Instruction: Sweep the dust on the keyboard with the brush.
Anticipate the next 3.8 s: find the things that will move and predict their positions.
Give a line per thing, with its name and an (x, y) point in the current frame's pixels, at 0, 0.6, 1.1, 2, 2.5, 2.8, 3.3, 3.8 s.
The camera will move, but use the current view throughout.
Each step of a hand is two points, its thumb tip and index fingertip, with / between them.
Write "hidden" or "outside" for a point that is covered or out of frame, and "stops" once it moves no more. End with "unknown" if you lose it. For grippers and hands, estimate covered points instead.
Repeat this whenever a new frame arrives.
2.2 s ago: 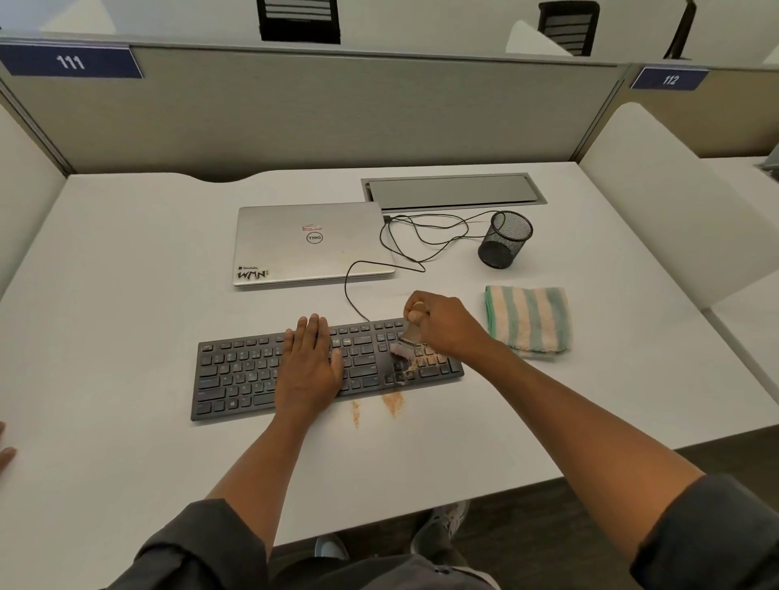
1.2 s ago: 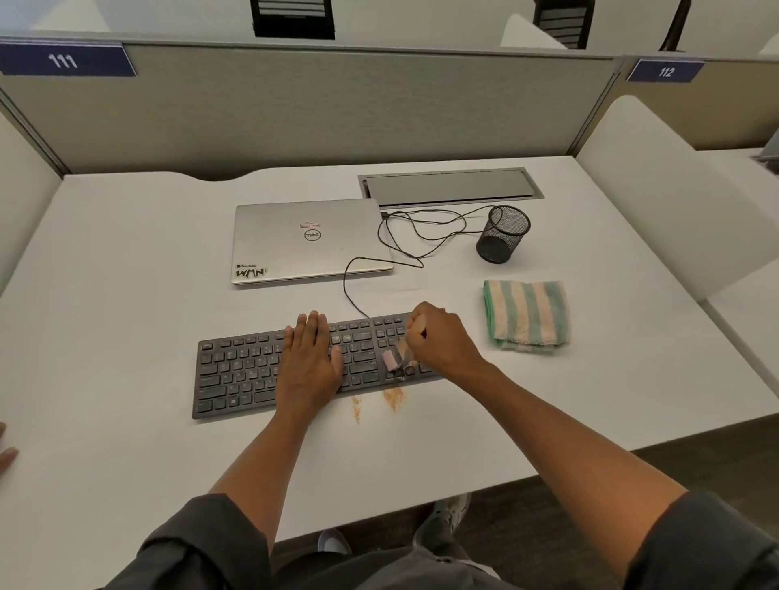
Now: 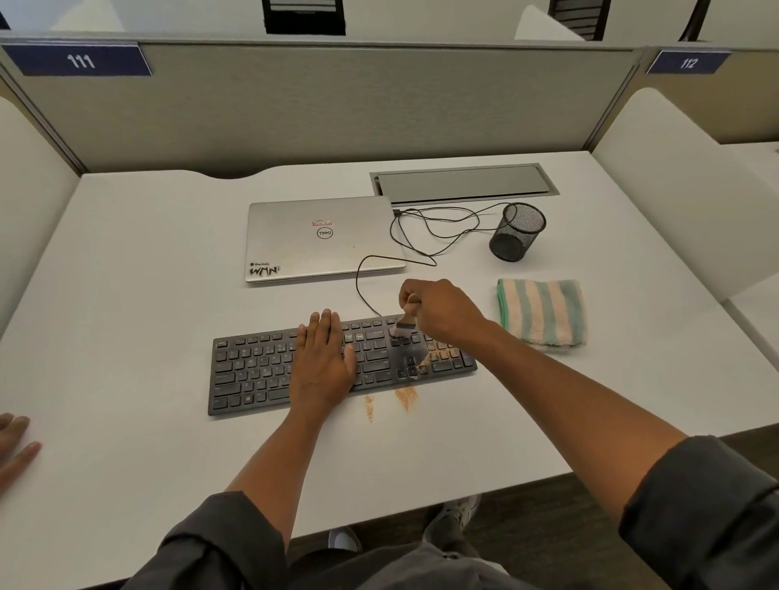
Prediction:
small wooden-handled paintbrush: (407, 324) (406, 327) (414, 358) (420, 368) (421, 358) (424, 356) (423, 340) (423, 342)
right hand: (415, 306)/(405, 308) (409, 305)/(411, 311) (419, 332)/(424, 347) (426, 337)/(433, 355) (425, 330)/(429, 348) (430, 324)/(430, 338) (424, 322)/(425, 332) (425, 332)/(425, 340)

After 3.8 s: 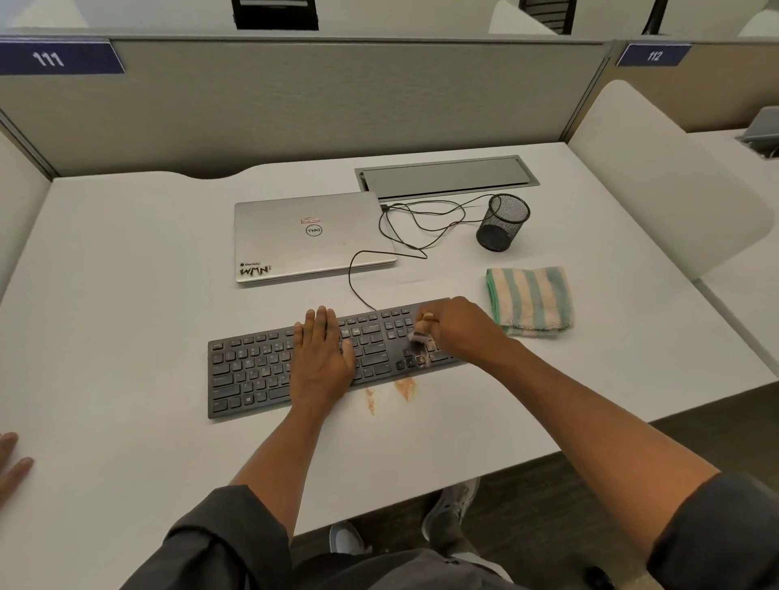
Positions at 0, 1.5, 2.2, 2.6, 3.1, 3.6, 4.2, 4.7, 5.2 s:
small wooden-handled paintbrush: (421, 332) (437, 344) (425, 342) (428, 348) (440, 338) (423, 330) (441, 350) (446, 344) (431, 318)
right hand: (423, 323)/(423, 330) (443, 311)/(442, 327) (435, 325)/(431, 337) (438, 322)/(435, 336) (442, 316)/(440, 329) (431, 314)/(425, 319) (443, 338)/(438, 338) (452, 318)/(452, 329) (448, 292)/(442, 300)

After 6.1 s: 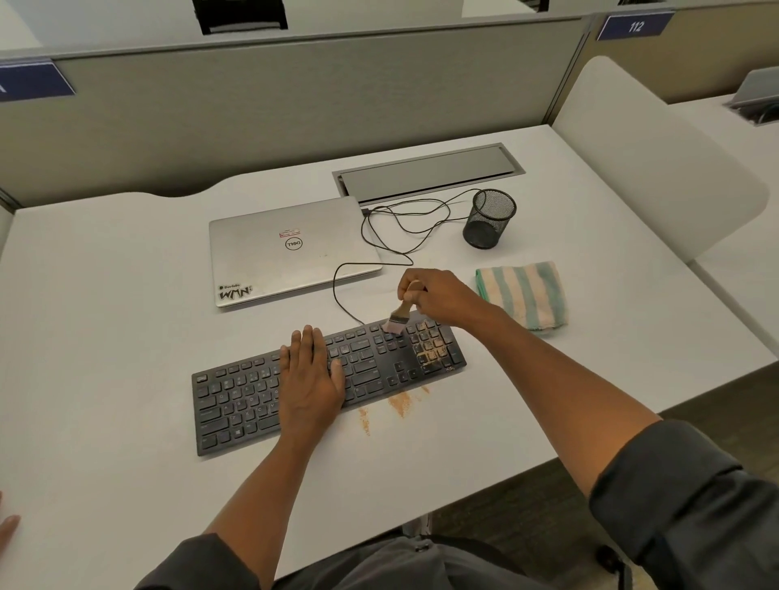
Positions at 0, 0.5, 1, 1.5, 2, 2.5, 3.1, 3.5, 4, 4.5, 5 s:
small wooden-handled paintbrush: (400, 314) (423, 303) (434, 310) (439, 300) (445, 317) (457, 339) (465, 335) (465, 332) (465, 341) (462, 337) (461, 356)
right hand: (412, 293)/(404, 297) (429, 278)/(425, 283) (440, 277)/(436, 284) (450, 278)/(445, 285) (456, 295)/(451, 301) (464, 311)/(462, 321) (470, 326)/(469, 328) (475, 325)/(462, 328) (471, 333)/(464, 340) (474, 319)/(466, 328) (470, 327)/(468, 339)

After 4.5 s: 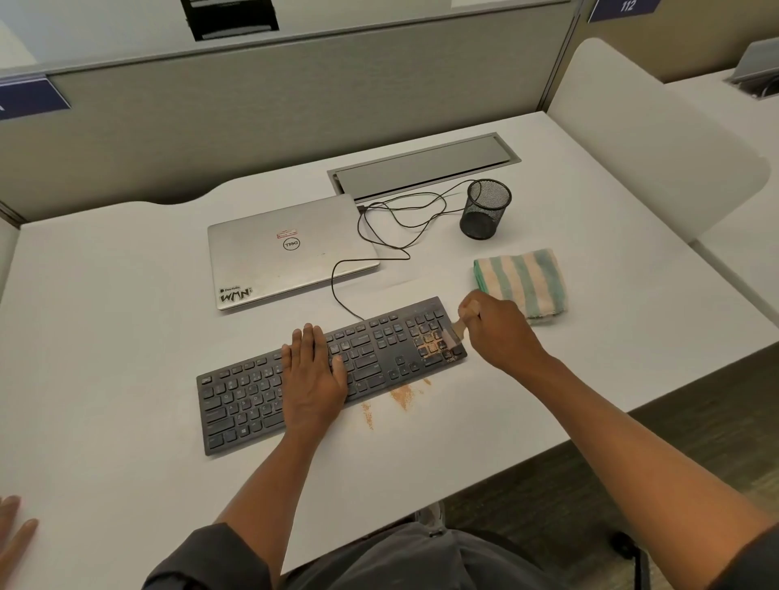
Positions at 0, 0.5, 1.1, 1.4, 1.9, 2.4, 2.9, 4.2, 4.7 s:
small wooden-handled paintbrush: (459, 328) (460, 347) (439, 324) (438, 316) (450, 346) (428, 328) (419, 316) (423, 316) (415, 314)
right hand: (470, 309)/(463, 319) (467, 318)/(466, 330) (446, 298)/(446, 309) (448, 290)/(445, 300) (457, 311)/(457, 324) (433, 300)/(435, 310) (426, 292)/(425, 303) (429, 286)/(427, 295) (435, 289)/(422, 296)

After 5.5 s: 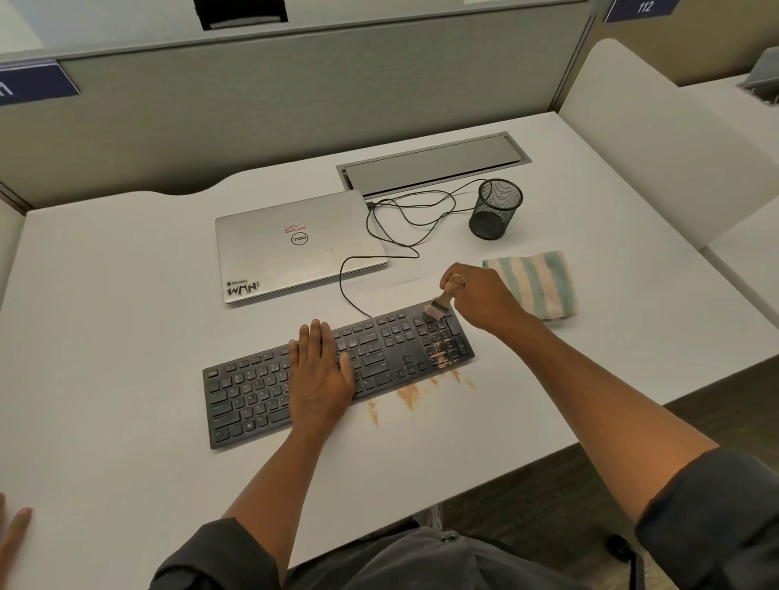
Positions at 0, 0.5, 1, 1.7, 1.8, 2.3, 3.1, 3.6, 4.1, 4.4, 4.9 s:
small wooden-handled paintbrush: (442, 303) (447, 316) (450, 324) (446, 318) (446, 318) (431, 324) (447, 316) (454, 317) (437, 330) stops
right hand: (456, 288)/(447, 291) (459, 311)/(445, 316) (461, 310)/(452, 317) (457, 311)/(444, 318) (456, 313)/(442, 320) (446, 313)/(433, 321) (456, 292)/(453, 302) (461, 288)/(457, 297) (449, 295)/(444, 307) (446, 300)/(439, 313) (454, 318)/(441, 324)

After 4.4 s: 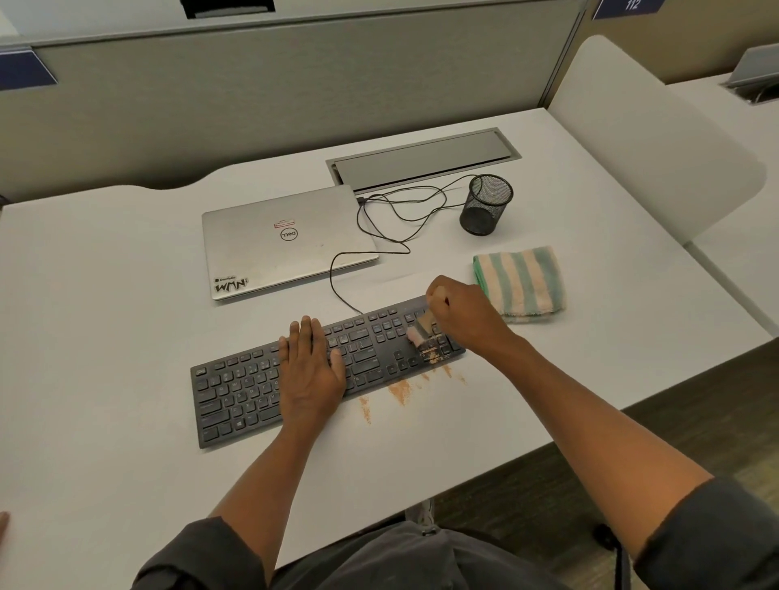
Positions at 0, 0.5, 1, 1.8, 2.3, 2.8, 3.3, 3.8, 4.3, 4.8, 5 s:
small wooden-handled paintbrush: (424, 325) (423, 328) (435, 324) (449, 314) (458, 313) (452, 322) (462, 315) (454, 319) (440, 324) (443, 325) (462, 323)
right hand: (438, 296)/(431, 308) (445, 314)/(433, 319) (460, 305)/(446, 312) (462, 289)/(457, 292) (472, 292)/(469, 294) (469, 304)/(456, 310) (476, 299)/(460, 305) (450, 306)/(444, 306) (441, 311)/(431, 312) (453, 309)/(443, 315) (463, 315)/(458, 310)

